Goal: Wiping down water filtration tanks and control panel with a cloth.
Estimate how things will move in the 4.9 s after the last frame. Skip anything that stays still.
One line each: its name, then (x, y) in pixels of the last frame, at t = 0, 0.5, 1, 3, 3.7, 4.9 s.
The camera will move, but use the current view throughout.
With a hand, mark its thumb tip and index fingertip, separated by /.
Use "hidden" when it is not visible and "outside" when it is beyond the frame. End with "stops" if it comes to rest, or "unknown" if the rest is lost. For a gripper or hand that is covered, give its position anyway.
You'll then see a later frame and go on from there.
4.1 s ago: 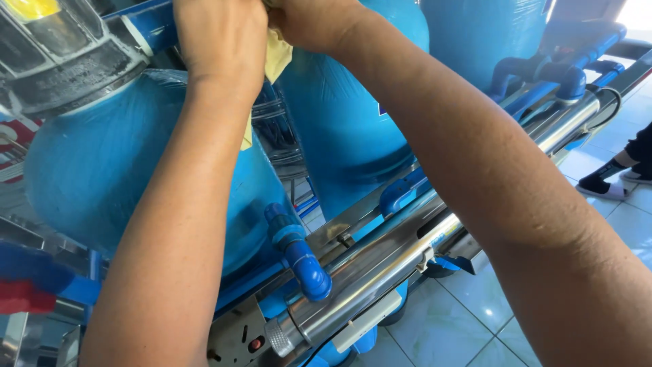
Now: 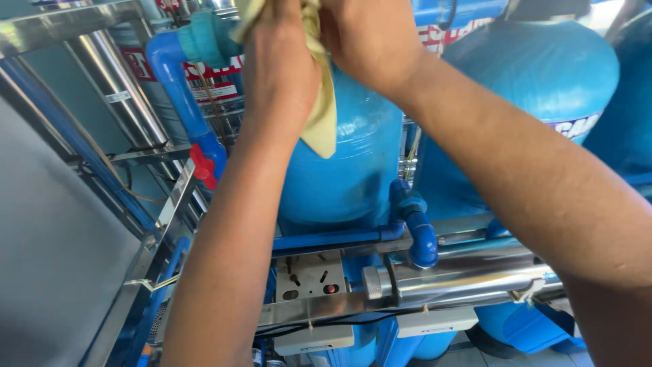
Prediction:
yellow cleaning cloth: (316, 66) (324, 68) (335, 67) (242, 69) (273, 272) (72, 336)
left hand: (301, 40)/(299, 10) (295, 52)/(309, 28) (306, 56)/(322, 27) (236, 74)/(230, 56) (301, 290)/(302, 280) (80, 339)/(50, 336)

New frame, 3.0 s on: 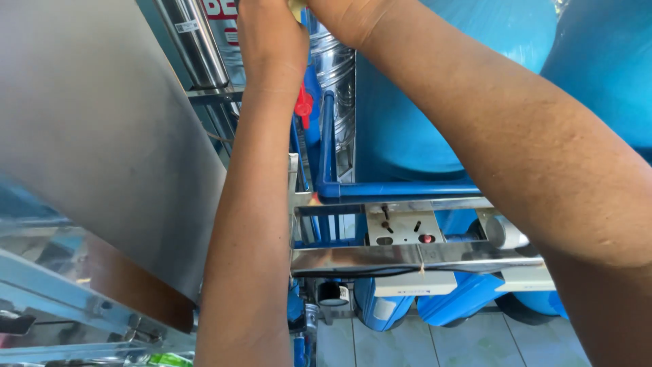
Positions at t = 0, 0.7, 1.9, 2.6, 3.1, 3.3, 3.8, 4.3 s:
yellow cleaning cloth: (297, 8) (297, 224) (103, 246) (218, 339) outside outside outside outside
left hand: (290, 12)/outside (323, 246)/(325, 237) (109, 252)/(84, 241) (235, 363)/(239, 343) outside outside outside outside
right hand: (311, 12)/(306, 11) (347, 248)/(330, 231) unknown

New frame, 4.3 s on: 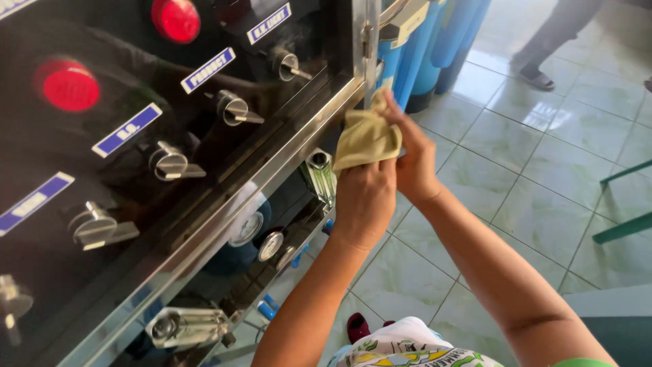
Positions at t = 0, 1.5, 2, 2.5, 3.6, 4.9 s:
yellow cleaning cloth: (367, 136) (157, 270) outside (218, 199) (377, 108) (388, 125)
left hand: (383, 167)/(385, 137) (198, 300)/(170, 268) outside (263, 240)/(236, 203) (394, 149)/(386, 117) (411, 158)/(399, 133)
right hand: (369, 144)/(377, 112) (211, 271)/(163, 250) outside/(41, 362) (247, 219)/(230, 189) (387, 103)/(401, 80) (389, 131)/(400, 96)

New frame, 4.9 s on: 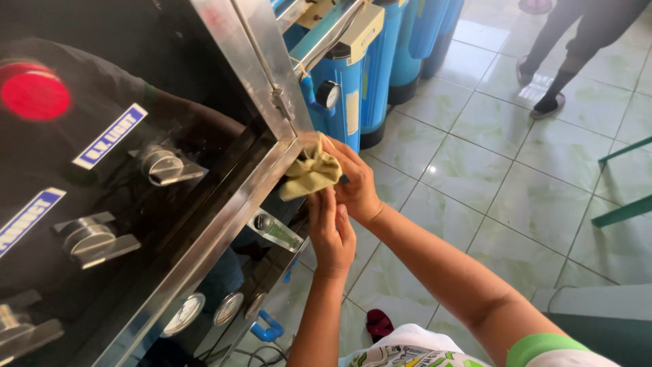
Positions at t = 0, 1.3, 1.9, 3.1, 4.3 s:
yellow cleaning cloth: (312, 171) (245, 93) (111, 14) (49, 350) (116, 292)
left hand: (342, 204)/(326, 178) (320, 150)/(261, 105) (244, 81)/(168, 13) outside/(76, 363) (215, 325)/(143, 293)
right hand: (315, 177)/(319, 142) (276, 97)/(257, 58) (178, 54)/outside (101, 359)/(49, 345) (149, 298)/(116, 285)

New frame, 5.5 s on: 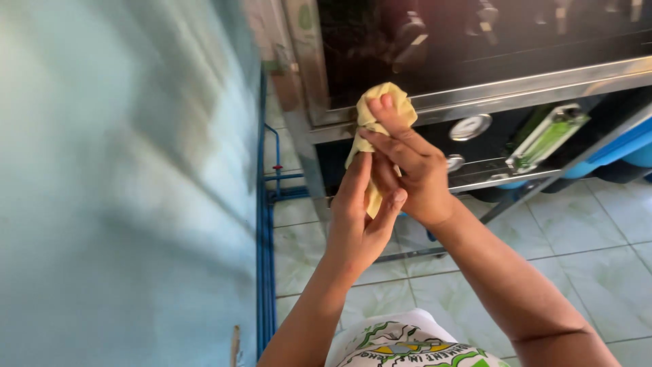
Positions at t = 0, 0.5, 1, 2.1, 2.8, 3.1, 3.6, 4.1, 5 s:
yellow cleaning cloth: (377, 122) (331, 109) (276, 93) (334, 201) (346, 227) (344, 266) (376, 242) (369, 219) (384, 267)

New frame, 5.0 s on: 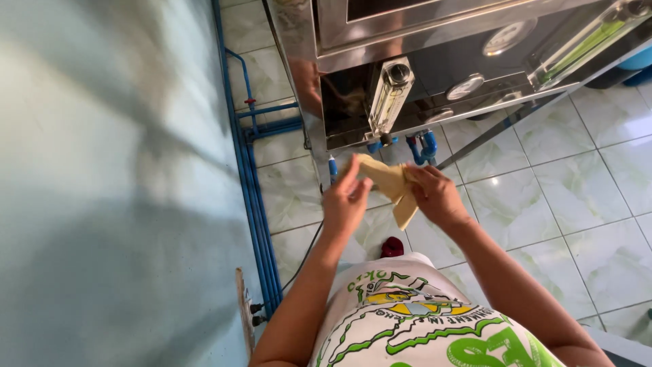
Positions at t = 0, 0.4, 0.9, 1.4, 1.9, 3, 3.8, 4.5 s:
yellow cleaning cloth: (391, 186) (375, 171) (358, 95) (353, 102) (353, 126) (336, 149) (405, 148) (501, 143)
left hand: (372, 185)/(361, 159) (369, 178)/(353, 147) (380, 167)/(364, 117) (369, 162)/(347, 108) (375, 159)/(348, 117) (362, 193)/(343, 164) (415, 185)/(404, 163) (467, 160)/(460, 148)
right hand: (413, 185)/(411, 156) (405, 173)/(397, 152) (361, 135)/(378, 91) (342, 144)/(359, 103) (351, 159)/(365, 116) (344, 188)/(350, 148) (427, 171)/(413, 148) (507, 132)/(527, 105)

